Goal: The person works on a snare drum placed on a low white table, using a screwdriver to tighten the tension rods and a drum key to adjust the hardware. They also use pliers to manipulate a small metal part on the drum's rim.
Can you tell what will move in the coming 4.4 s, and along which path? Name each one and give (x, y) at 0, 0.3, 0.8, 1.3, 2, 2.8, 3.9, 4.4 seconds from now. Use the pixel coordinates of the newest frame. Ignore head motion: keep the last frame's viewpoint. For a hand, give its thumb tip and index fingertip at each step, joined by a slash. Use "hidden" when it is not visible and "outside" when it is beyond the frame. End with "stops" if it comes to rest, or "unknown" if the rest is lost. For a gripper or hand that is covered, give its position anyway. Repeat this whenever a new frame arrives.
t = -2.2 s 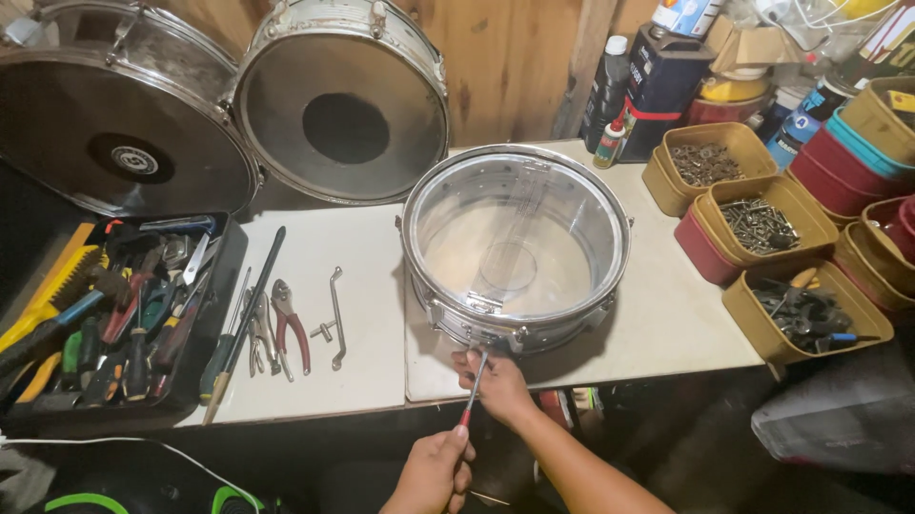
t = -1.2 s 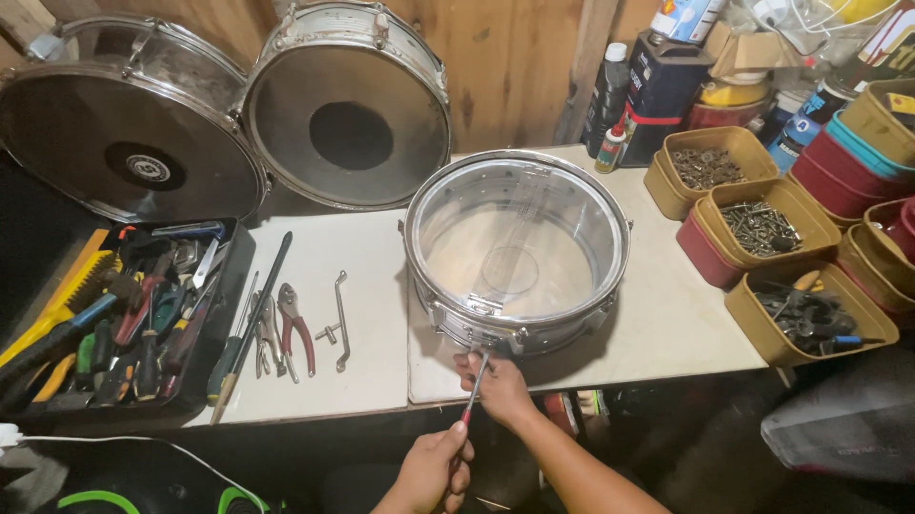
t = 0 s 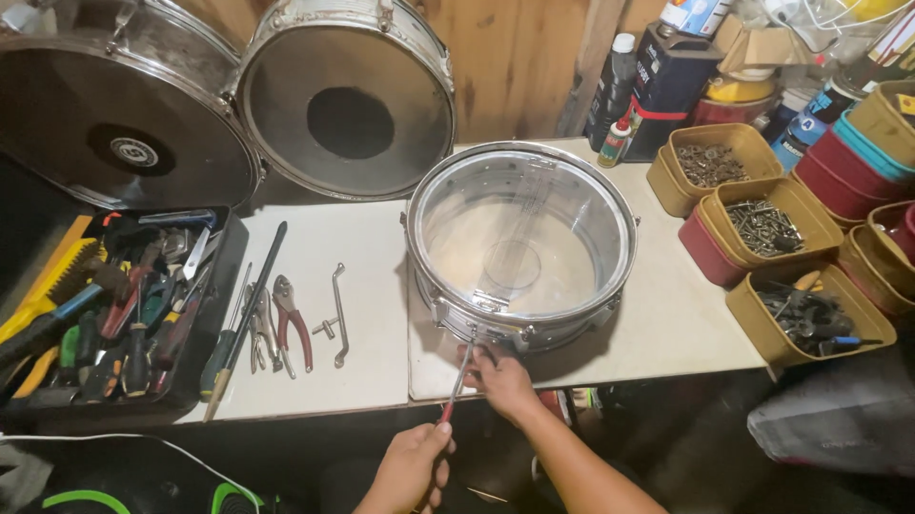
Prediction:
left hand: (446, 422)/(451, 453) (446, 413)/(454, 447) (444, 414)/(454, 448) (442, 414)/(454, 448) (446, 418)/(453, 450) (439, 418)/(448, 440) (444, 416)/(441, 447) (441, 395)/(448, 440)
right hand: (473, 349)/(462, 353) (473, 349)/(463, 371) (474, 350)/(462, 355) (475, 351)/(465, 373) (474, 353)/(461, 357) stops

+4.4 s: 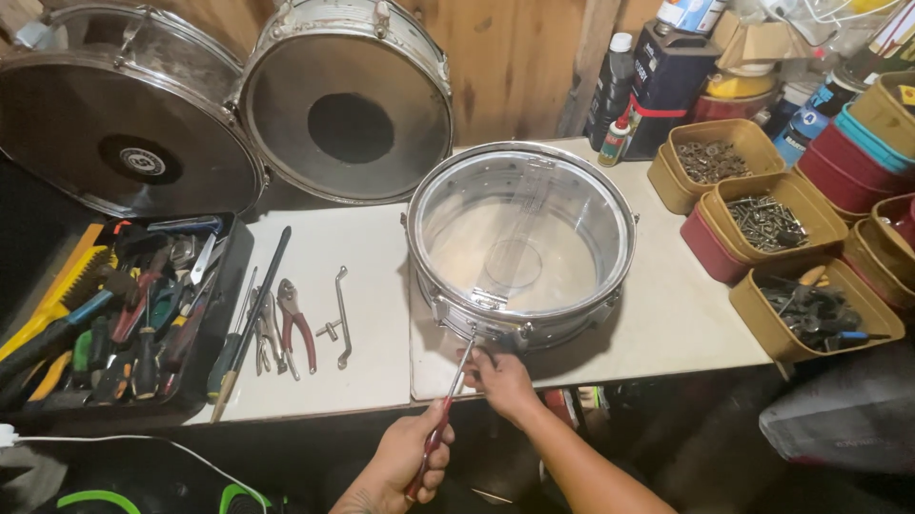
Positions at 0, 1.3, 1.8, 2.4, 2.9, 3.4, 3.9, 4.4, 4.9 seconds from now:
red-handled screwdriver: (445, 411) (446, 403) (444, 403) (448, 401) (443, 401) (437, 406) (410, 438) (319, 405) (233, 323)
left hand: (441, 393)/(448, 437) (444, 391)/(451, 436) (450, 402)/(443, 443) (449, 396)/(448, 439) (449, 402)/(440, 416) (448, 413)/(428, 418) (416, 466)/(401, 480) (327, 431)/(320, 413) (235, 355)/(229, 330)
right hand: (473, 350)/(458, 357) (474, 350)/(459, 361) (474, 350)/(462, 364) (474, 350)/(461, 363) (475, 350)/(463, 364) (474, 352)/(458, 361) (476, 350)/(473, 344) (472, 352)/(470, 349) (462, 357)/(475, 361)

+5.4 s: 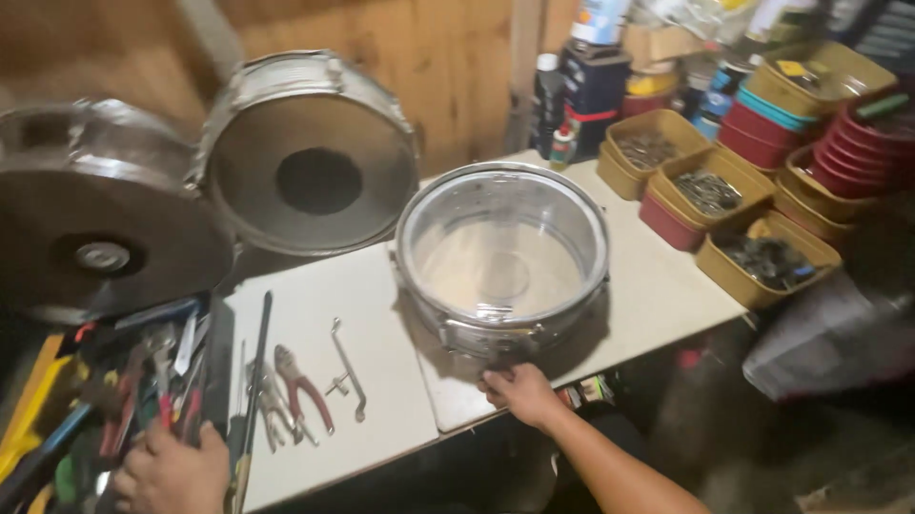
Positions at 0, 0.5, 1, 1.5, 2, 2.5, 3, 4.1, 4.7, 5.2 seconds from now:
chrome snare drum with clear head: (502, 258) (502, 261) (505, 259) (521, 261) (542, 263) (548, 258) (549, 260) (545, 251) stops
red-handled screwdriver: (164, 407) (191, 399) (194, 396) stops
left hand: (202, 426)/(159, 425) (219, 426)/(151, 436) (213, 419)/(147, 431) (201, 413)/(128, 437) (444, 338)/(418, 312) (457, 282)/(452, 291) (454, 293)/(458, 296) (442, 321)/(430, 309) (420, 295)/(402, 264) (430, 285)/(432, 286)
right hand: (484, 373)/(483, 386) (483, 372)/(481, 384) (486, 364)/(480, 379) (524, 371)/(548, 391) (590, 367)/(618, 385) (587, 349)/(607, 335) (590, 347)/(612, 331) (637, 351)/(647, 336) (573, 369)/(597, 337) (578, 364)/(602, 338)

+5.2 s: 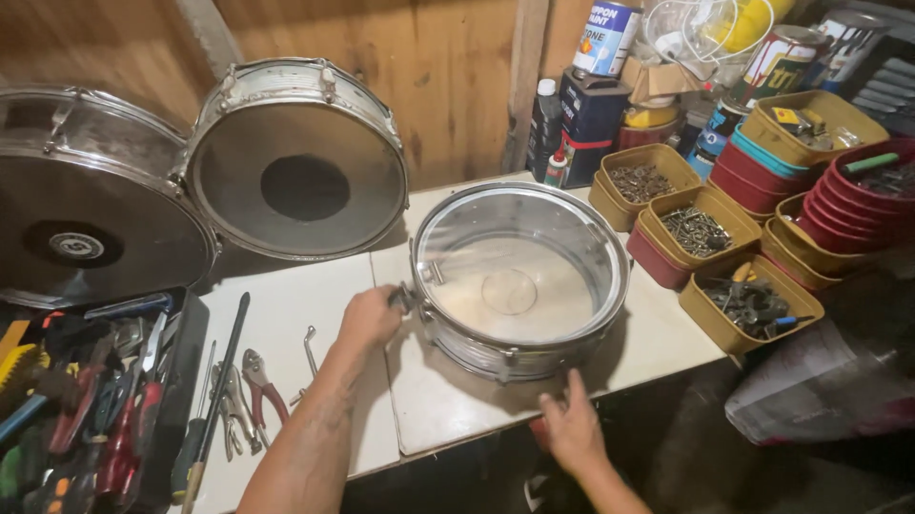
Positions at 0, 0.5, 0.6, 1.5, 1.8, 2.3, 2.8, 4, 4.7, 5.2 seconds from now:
left hand: (400, 303)/(403, 303) (499, 411)/(485, 412) (504, 415)/(491, 419) (497, 421)/(482, 447) (498, 410)/(492, 426) (482, 390)/(483, 382) (484, 390)/(481, 382) (497, 379)/(498, 373) (500, 399)/(496, 429) (497, 399)/(485, 429)
right hand: (546, 395)/(574, 369) (606, 379)/(609, 375) (562, 413)/(557, 411) (509, 420)/(500, 410) (509, 420)/(509, 401) (503, 413)/(502, 406) (501, 400)/(501, 393) (500, 401)/(505, 401) (499, 427)/(500, 419) (515, 403)/(517, 389)

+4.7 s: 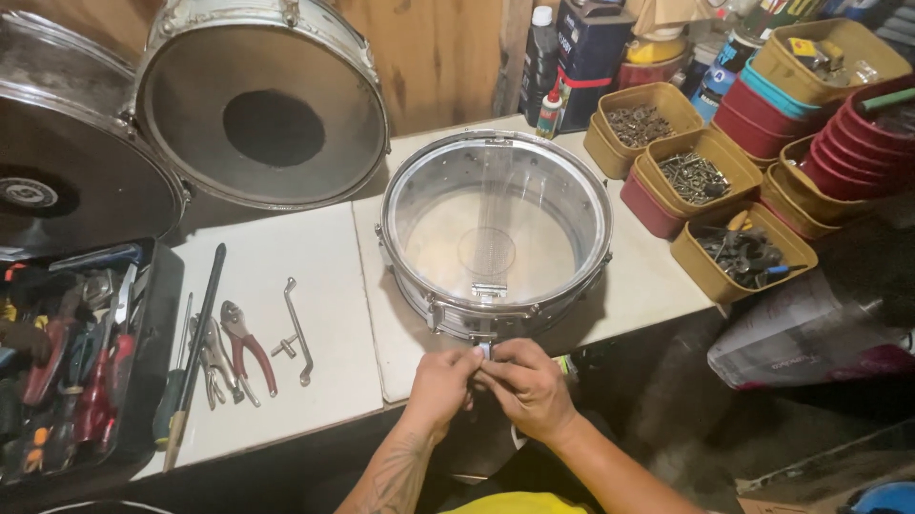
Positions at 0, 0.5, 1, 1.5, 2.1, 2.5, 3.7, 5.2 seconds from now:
right hand: (479, 376)/(480, 369) (497, 353)/(500, 339) (477, 328)/(478, 339) (477, 328)/(494, 358) (491, 348)/(493, 346) (486, 344)/(486, 329) (487, 341)/(498, 337) (478, 342)/(486, 368)

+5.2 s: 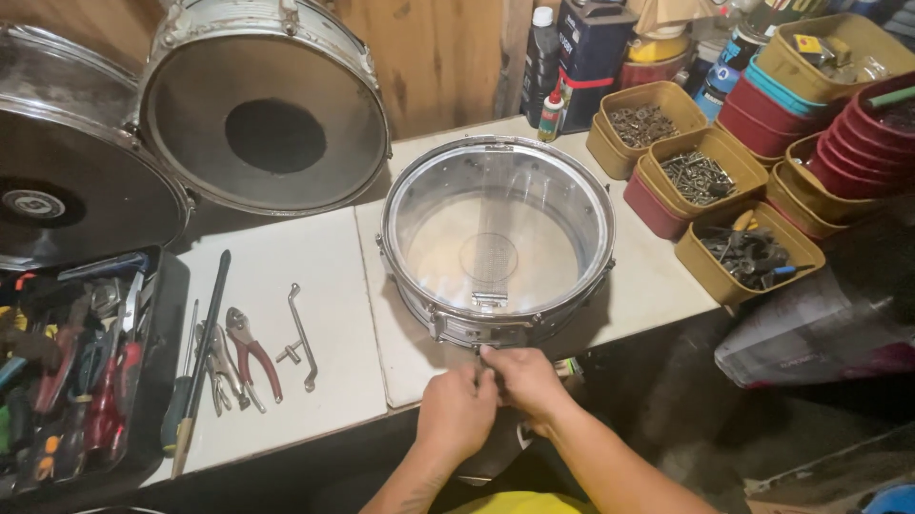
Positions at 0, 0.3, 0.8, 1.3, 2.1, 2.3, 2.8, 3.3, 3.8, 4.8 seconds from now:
left hand: (487, 372)/(479, 392) (487, 386)/(477, 395) (476, 347)/(476, 306) (475, 340)/(475, 305) (478, 349)/(478, 308) (482, 361)/(481, 339) (481, 358)/(477, 366) (488, 358)/(481, 370) (490, 357)/(487, 370) (488, 386)/(487, 382)
right hand: (481, 347)/(489, 373) (479, 355)/(477, 370) (485, 362)/(480, 373) (487, 363)/(486, 381) (486, 349)/(490, 372) (485, 351)/(498, 372) (466, 319)/(482, 287) (457, 313)/(485, 292) (458, 314)/(486, 302) (487, 354)/(497, 374)

